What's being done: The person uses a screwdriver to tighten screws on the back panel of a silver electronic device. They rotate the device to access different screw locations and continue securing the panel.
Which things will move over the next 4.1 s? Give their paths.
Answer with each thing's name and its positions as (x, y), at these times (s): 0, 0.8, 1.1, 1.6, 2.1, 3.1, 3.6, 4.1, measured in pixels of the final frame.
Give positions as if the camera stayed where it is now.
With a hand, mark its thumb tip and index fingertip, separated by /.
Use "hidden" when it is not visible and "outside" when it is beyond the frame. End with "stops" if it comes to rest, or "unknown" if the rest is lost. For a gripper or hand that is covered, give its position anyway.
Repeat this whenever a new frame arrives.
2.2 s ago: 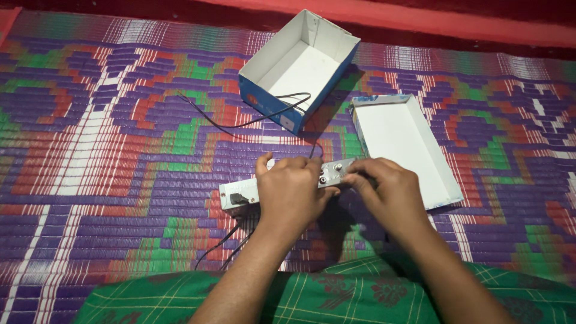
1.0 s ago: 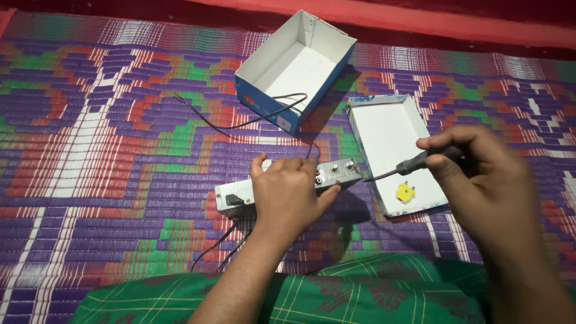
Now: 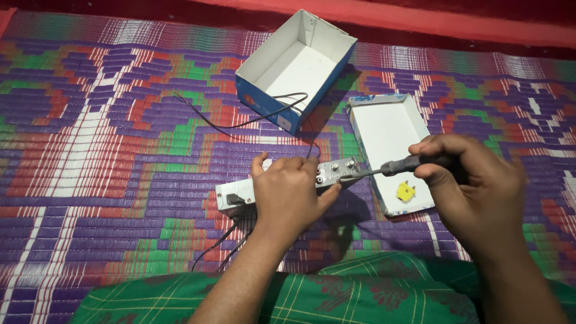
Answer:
dark-handled screwdriver: (403, 166) (395, 167) (394, 166) (385, 165) (390, 162) (381, 163) (373, 164) (376, 162)
left hand: (337, 188)/(311, 167) (337, 189)/(311, 169) (336, 190)/(312, 169) (336, 191)/(313, 170) (333, 193)/(316, 168) (340, 184)/(331, 171) (336, 180)/(333, 176) (337, 187)/(330, 177)
right hand: (417, 161)/(423, 148) (404, 168)/(409, 140) (400, 163)/(413, 138) (392, 164)/(413, 137) (391, 164)/(423, 136) (380, 170)/(421, 147) (391, 183)/(390, 147) (383, 168)/(402, 136)

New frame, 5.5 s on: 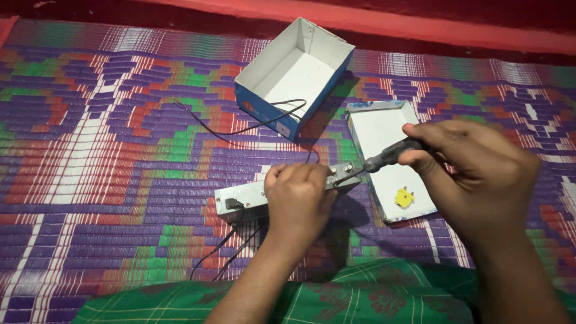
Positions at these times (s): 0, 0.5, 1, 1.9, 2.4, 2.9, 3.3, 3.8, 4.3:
dark-handled screwdriver: (383, 159) (386, 159) (385, 159) (370, 171) (369, 169) (377, 163) (376, 163) (392, 151) (402, 159)
left hand: (333, 193)/(327, 174) (333, 195)/(325, 173) (335, 195)/(325, 173) (339, 187)/(331, 182) (341, 193)/(330, 181) (336, 193)/(326, 175) (335, 194)/(327, 174) (305, 202)/(303, 179) (305, 195)/(296, 169)
right hand: (399, 149)/(412, 123) (396, 148)/(418, 123) (392, 149)/(416, 124) (396, 184)/(386, 155) (376, 178)/(379, 146) (397, 154)/(398, 132) (409, 154)/(400, 139) (450, 155)/(424, 135) (423, 165)/(435, 153)

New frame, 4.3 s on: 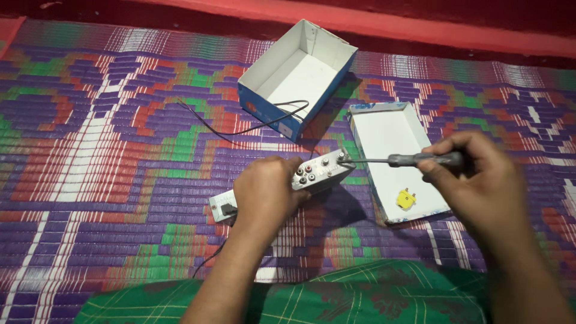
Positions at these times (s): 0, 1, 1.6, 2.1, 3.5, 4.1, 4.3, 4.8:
dark-handled screwdriver: (403, 160) (383, 162) (376, 161) (369, 158) (370, 155) (368, 156) (365, 160) (376, 156)
right hand: (424, 166)/(436, 155) (409, 158)/(405, 146) (411, 156)/(394, 142) (371, 159)/(380, 129) (355, 159)/(378, 127) (374, 150)/(378, 118) (364, 159)/(371, 133) (372, 149)/(388, 129)

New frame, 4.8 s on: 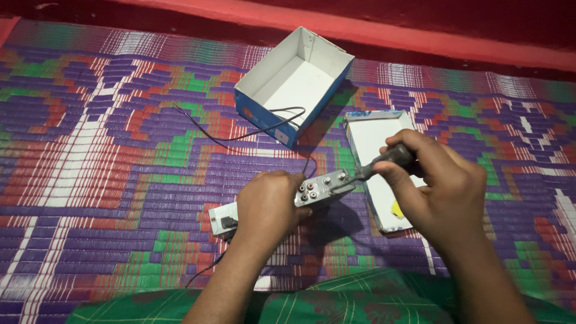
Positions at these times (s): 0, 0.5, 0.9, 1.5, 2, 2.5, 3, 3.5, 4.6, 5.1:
dark-handled screwdriver: (376, 167) (380, 165) (385, 160) (381, 166) (380, 160) (375, 163) (373, 163) (364, 169) stops
right hand: (373, 161)/(389, 141) (396, 155)/(400, 141) (413, 158)/(425, 131) (388, 169)/(387, 154) (377, 161)/(402, 125) (372, 164)/(397, 129) (367, 163)/(392, 124) (373, 159)/(376, 130) (375, 172)/(387, 133) (378, 167)/(385, 141)

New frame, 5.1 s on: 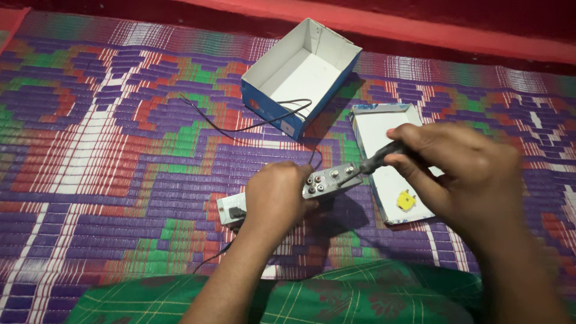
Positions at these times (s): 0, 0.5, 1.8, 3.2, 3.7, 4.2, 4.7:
dark-handled screwdriver: (375, 161) (382, 173) (367, 168) (387, 164) (384, 165) (381, 166) (379, 174)
right hand: (387, 158)/(395, 131) (379, 160)/(421, 166) (390, 178)/(373, 154) (387, 165)/(408, 138) (377, 167)/(398, 140) (378, 167)/(398, 142) (364, 190)/(402, 169)

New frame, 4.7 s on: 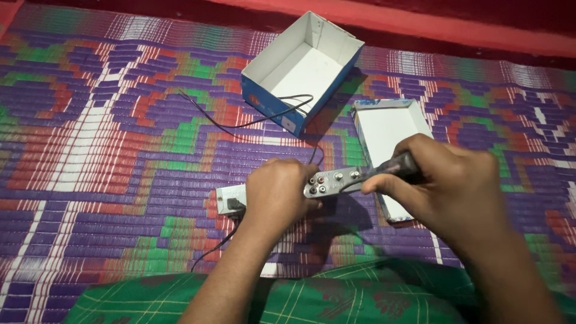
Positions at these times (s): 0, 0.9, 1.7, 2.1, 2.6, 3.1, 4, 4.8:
dark-handled screwdriver: (382, 171) (381, 172) (383, 176) (389, 176) (394, 178) (396, 158) (385, 160) (371, 171)
right hand: (366, 188)/(404, 166) (384, 173)/(399, 155) (378, 179)/(407, 166) (391, 166)/(437, 177) (399, 186)/(405, 164) (402, 145)/(420, 122) (389, 148)/(405, 123) (368, 174)/(376, 142)

